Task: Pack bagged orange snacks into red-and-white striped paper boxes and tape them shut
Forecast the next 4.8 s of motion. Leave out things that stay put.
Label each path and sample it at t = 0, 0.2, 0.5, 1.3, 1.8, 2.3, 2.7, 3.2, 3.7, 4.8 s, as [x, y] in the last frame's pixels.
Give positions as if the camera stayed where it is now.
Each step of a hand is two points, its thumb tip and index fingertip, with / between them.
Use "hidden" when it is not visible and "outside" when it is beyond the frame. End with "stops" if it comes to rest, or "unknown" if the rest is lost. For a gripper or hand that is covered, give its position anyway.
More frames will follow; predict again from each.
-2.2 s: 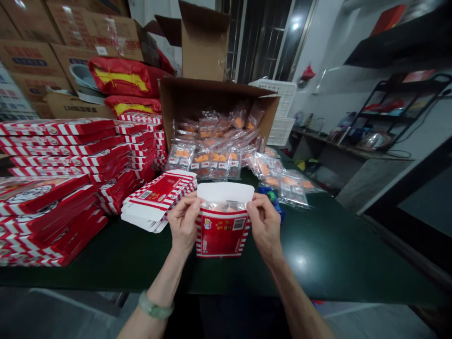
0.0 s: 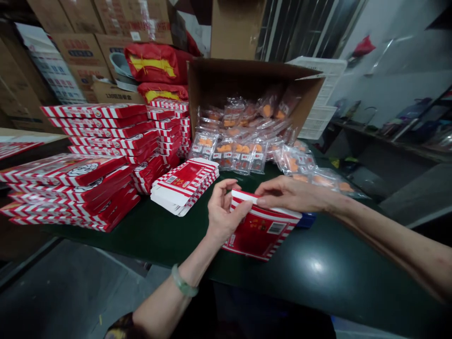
red-and-white striped paper box: [260, 227] [262, 227] [257, 231] [259, 233] [257, 236] [258, 235] [247, 229] [244, 216] [248, 214] [257, 207]
left hand: [250, 201]/[236, 183] [244, 199]/[232, 181] [240, 199]/[231, 185] [243, 193]/[243, 196] [266, 207]/[269, 206] [265, 221]/[266, 219] [246, 212]/[244, 206] [243, 211]/[243, 207] [244, 213]/[244, 210] [250, 212]/[251, 210]
right hand: [258, 204]/[256, 208] [257, 201]/[241, 195] [255, 207]/[237, 192] [278, 210]/[269, 200] [287, 212]/[277, 208] [286, 224]/[289, 211] [284, 209]/[277, 208] [315, 202]/[315, 202] [310, 197]/[310, 199] [263, 206]/[266, 225]

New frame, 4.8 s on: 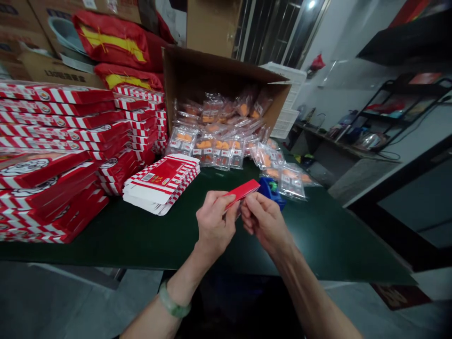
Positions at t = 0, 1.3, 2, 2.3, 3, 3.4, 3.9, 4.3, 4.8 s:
red-and-white striped paper box: [240, 198] [9, 70] outside stops
red-and-white striped paper box: [162, 174] [162, 174] [160, 171] [162, 167] [235, 213] [256, 207] [236, 204] [238, 203] [236, 214]
left hand: [235, 202]/[236, 200] outside [176, 186]/[172, 177] [177, 191]/[172, 177] [241, 213]/[241, 195] [256, 200]/[248, 191] [237, 191]/[232, 189] [232, 210]/[226, 199] [224, 210]/[216, 183]
right hand: [247, 195]/[249, 212] [226, 238]/[232, 244] [176, 158]/[178, 156] [170, 154]/[175, 152] [244, 191]/[237, 182] [271, 204]/[285, 177] [242, 193]/[245, 190] [243, 206]/[261, 189] [249, 207]/[254, 195]

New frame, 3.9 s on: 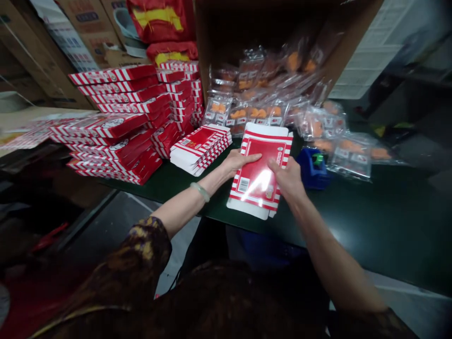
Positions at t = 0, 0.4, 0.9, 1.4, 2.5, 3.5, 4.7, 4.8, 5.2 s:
red-and-white striped paper box: [260, 170] [262, 170] [256, 178] [249, 182] [250, 190] [246, 187] [250, 192] [248, 193] [245, 194]
left hand: [263, 157]/[258, 156] [255, 176]/[251, 166] [243, 172]/[240, 147] [222, 153]/[229, 159] [237, 158]/[234, 153] [233, 141]/[238, 146] [240, 159]/[240, 162] [242, 159]/[240, 160] [247, 155]/[239, 162]
right hand: [268, 160]/[275, 158] [268, 172]/[292, 156] [273, 173]/[281, 161] [287, 168]/[282, 163] [269, 175]/[268, 162] [265, 160]/[254, 156] [270, 169]/[263, 169] [270, 170]/[263, 169] [270, 169]/[261, 179]

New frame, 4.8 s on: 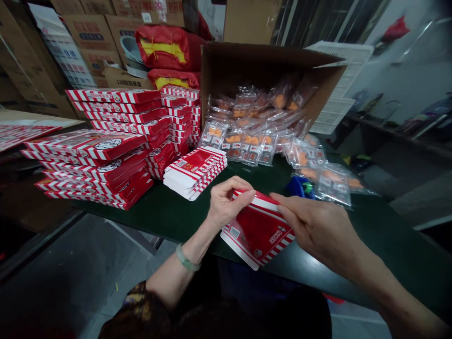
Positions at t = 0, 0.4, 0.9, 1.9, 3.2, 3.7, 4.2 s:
red-and-white striped paper box: [258, 229] [254, 229] [253, 224] [257, 235] [265, 196] stops
left hand: [253, 194]/[250, 194] [257, 190]/[247, 195] [239, 184]/[243, 176] [245, 199]/[249, 196] [259, 189]/[260, 186] stops
right hand: [281, 207]/[270, 202] [280, 205]/[269, 213] [278, 202]/[264, 192] unknown

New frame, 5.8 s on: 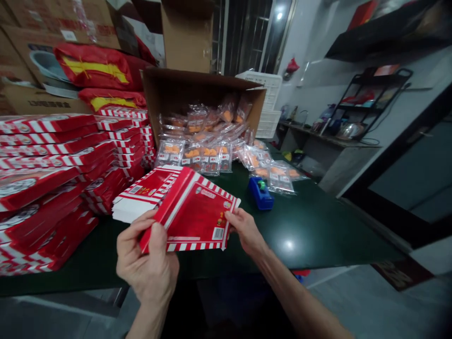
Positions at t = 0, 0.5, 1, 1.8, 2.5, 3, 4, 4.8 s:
red-and-white striped paper box: [194, 215] [229, 218] [232, 221] [235, 227] [206, 217] [211, 218] [213, 228] [211, 229]
clear bag of orange snacks: [280, 179] [280, 179] [284, 177] [308, 133] [268, 149] [278, 137] [236, 164] [214, 194]
left hand: [163, 219]/[158, 220] [210, 213]/[196, 196] unknown
right hand: [225, 210]/[228, 211] [239, 199]/[241, 194] [271, 171]/[278, 170] [281, 170]/[284, 164] [245, 180]/[252, 173] [244, 174]/[249, 168] [252, 149]/[257, 144] [231, 189]/[230, 190]

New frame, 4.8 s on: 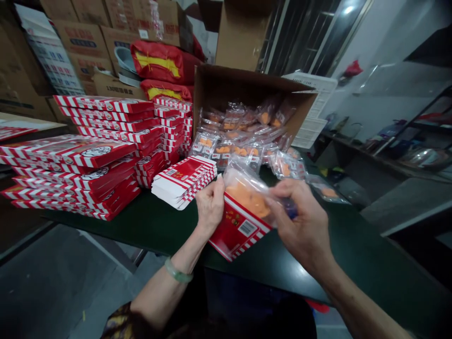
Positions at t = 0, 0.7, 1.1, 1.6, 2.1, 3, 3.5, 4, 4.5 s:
red-and-white striped paper box: [239, 226] [230, 223] [230, 227] [236, 226] [234, 223] [238, 219] [240, 216] [240, 220] [242, 210]
clear bag of orange snacks: [247, 193] [236, 187] [237, 192] [239, 197] [241, 203] [242, 200] hidden hidden hidden
left hand: [219, 179]/[215, 200] [218, 181]/[215, 202] [215, 184]/[219, 201] [218, 188]/[219, 198] [213, 188]/[205, 191] [219, 191]/[212, 187] [210, 197]/[218, 198] [236, 201]/[236, 197] [241, 194]/[240, 191]
right hand: [270, 192]/[270, 193] [238, 190]/[239, 191] [234, 202]/[229, 203] [227, 222]/[226, 225] [267, 218]/[262, 214] [261, 210]/[264, 201] [265, 207]/[263, 204] [258, 205]/[257, 201] [266, 197]/[261, 197]

